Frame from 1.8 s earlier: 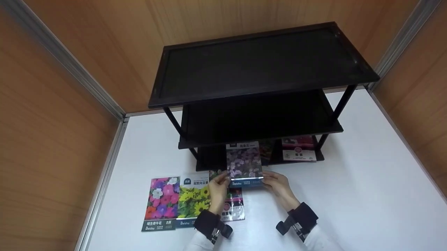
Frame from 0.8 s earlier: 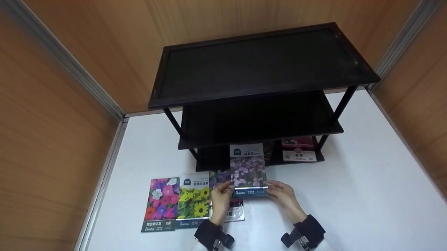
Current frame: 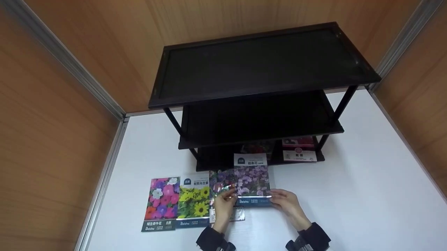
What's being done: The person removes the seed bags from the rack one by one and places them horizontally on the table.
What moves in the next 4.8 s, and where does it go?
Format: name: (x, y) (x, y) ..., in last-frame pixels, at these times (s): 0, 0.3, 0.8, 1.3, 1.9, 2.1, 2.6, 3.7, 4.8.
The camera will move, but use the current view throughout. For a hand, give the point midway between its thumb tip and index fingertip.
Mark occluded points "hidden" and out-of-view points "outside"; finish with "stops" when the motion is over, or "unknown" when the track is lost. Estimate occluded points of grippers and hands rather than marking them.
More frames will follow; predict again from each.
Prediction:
purple flower seed packet: (252, 179) (253, 182) (253, 185) (255, 189) (256, 193) stops
left hand: (233, 194) (233, 196) (234, 200) (235, 204) (236, 208) (236, 208) (237, 208) (237, 193) (238, 161)
right hand: (268, 196) (268, 198) (269, 202) (271, 206) (271, 210) (271, 211) (272, 209) (273, 192) (272, 164)

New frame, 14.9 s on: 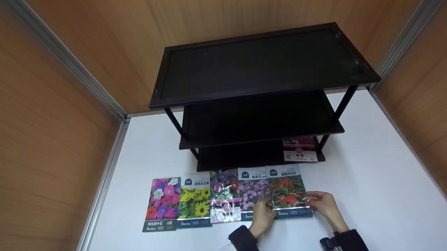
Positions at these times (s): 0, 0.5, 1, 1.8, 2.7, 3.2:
left hand: (271, 211) (270, 212) (269, 208) (276, 186) (277, 163) unknown
right hand: (305, 200) (304, 200) (307, 199) (311, 181) (320, 160) unknown

